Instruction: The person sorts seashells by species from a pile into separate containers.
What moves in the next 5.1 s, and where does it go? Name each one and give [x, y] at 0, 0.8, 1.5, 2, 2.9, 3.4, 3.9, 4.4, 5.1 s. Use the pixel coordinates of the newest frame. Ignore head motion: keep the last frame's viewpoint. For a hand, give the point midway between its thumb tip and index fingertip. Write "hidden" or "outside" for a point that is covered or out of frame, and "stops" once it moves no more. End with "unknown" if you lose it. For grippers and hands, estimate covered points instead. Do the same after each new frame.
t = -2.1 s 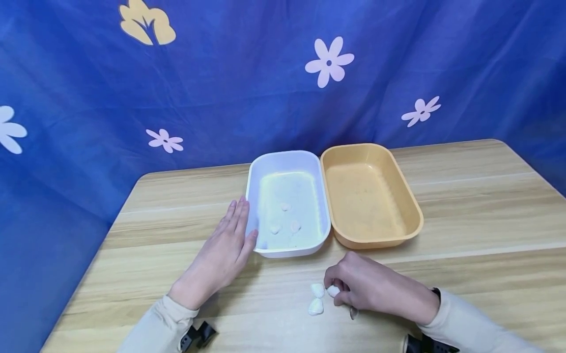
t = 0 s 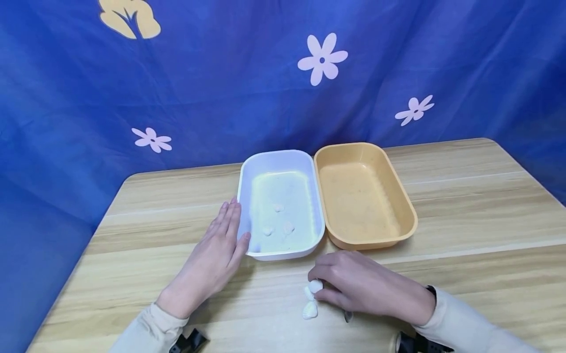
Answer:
white seashell: [316, 286] [303, 257] [290, 230] [279, 222] [270, 208] [279, 228] stops
right hand: [300, 293] [285, 263] [272, 232] [260, 224] [250, 208] [261, 210] [282, 220] [289, 276] [295, 306]

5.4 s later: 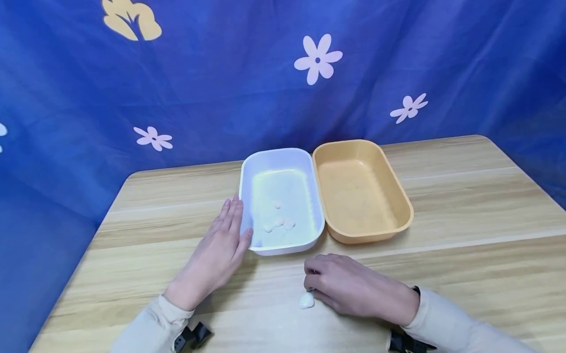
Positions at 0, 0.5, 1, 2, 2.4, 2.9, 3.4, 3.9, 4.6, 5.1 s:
white seashell: [310, 289] [310, 286] [312, 285] [312, 285] [314, 286] [315, 279] [304, 246] [297, 228] [290, 211] [289, 206]
right hand: [296, 296] [298, 290] [301, 291] [298, 290] [306, 299] [302, 291] [285, 251] [279, 231] [272, 213] [271, 208]

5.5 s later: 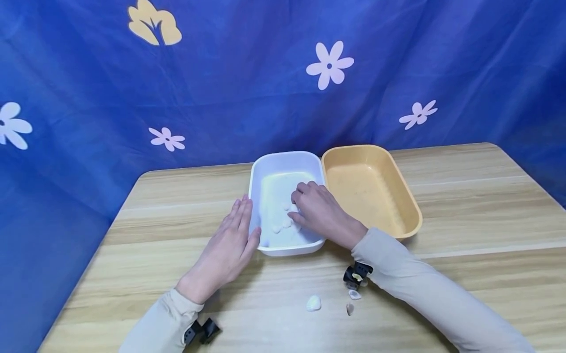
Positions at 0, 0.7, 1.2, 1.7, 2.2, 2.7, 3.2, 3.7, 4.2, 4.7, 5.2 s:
white seashell: [314, 303] [314, 303] [314, 303] [310, 305] [313, 306] [310, 297] [287, 247] hidden hidden hidden hidden
right hand: [277, 209] [282, 212] [286, 254] [291, 306] [299, 311] [295, 298] [273, 249] [273, 219] [261, 219] stops

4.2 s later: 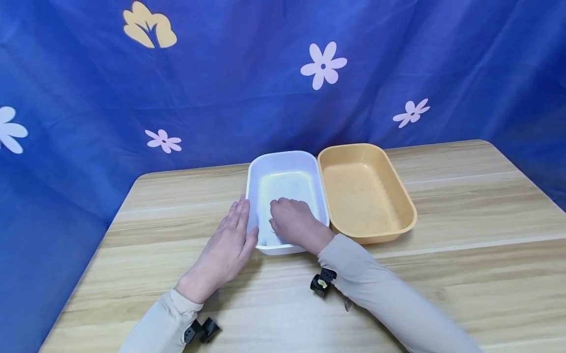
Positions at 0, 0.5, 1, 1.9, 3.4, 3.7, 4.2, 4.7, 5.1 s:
small brown seashell: hidden hidden hidden hidden [364, 280] [363, 278] [368, 277] [374, 277] [375, 269]
right hand: [259, 219] [253, 219] [256, 217] [317, 252] [349, 281] [347, 282] [351, 282] [360, 284] [356, 274]

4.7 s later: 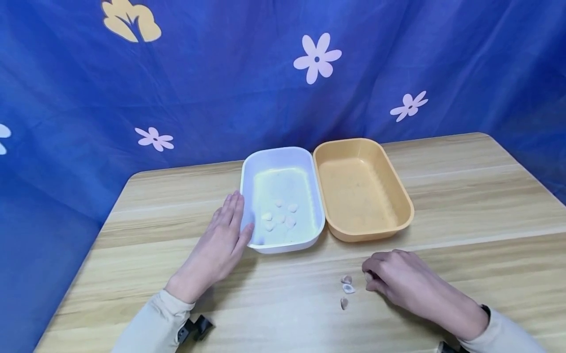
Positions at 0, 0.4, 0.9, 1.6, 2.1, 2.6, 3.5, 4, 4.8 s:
small brown seashell: [370, 277] [371, 269] [358, 205] [338, 206] stops
right hand: [356, 284] [352, 273] [341, 210] [322, 212] [326, 205] [338, 218] [330, 286] [334, 289] [336, 290]

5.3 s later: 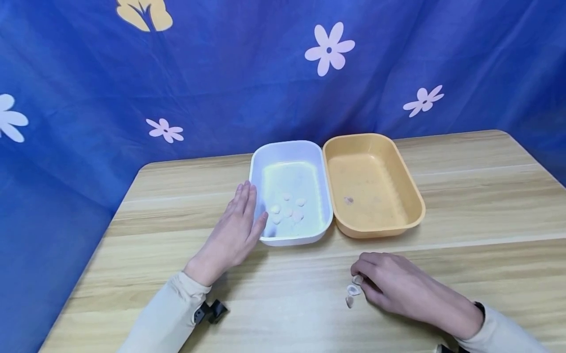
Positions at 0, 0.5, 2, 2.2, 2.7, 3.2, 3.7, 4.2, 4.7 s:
small brown seashell: [357, 279] [357, 279] [360, 242] [364, 232] [362, 210] [359, 202] stops
right hand: [342, 282] [341, 281] [346, 241] [349, 231] [347, 212] [345, 202] stops

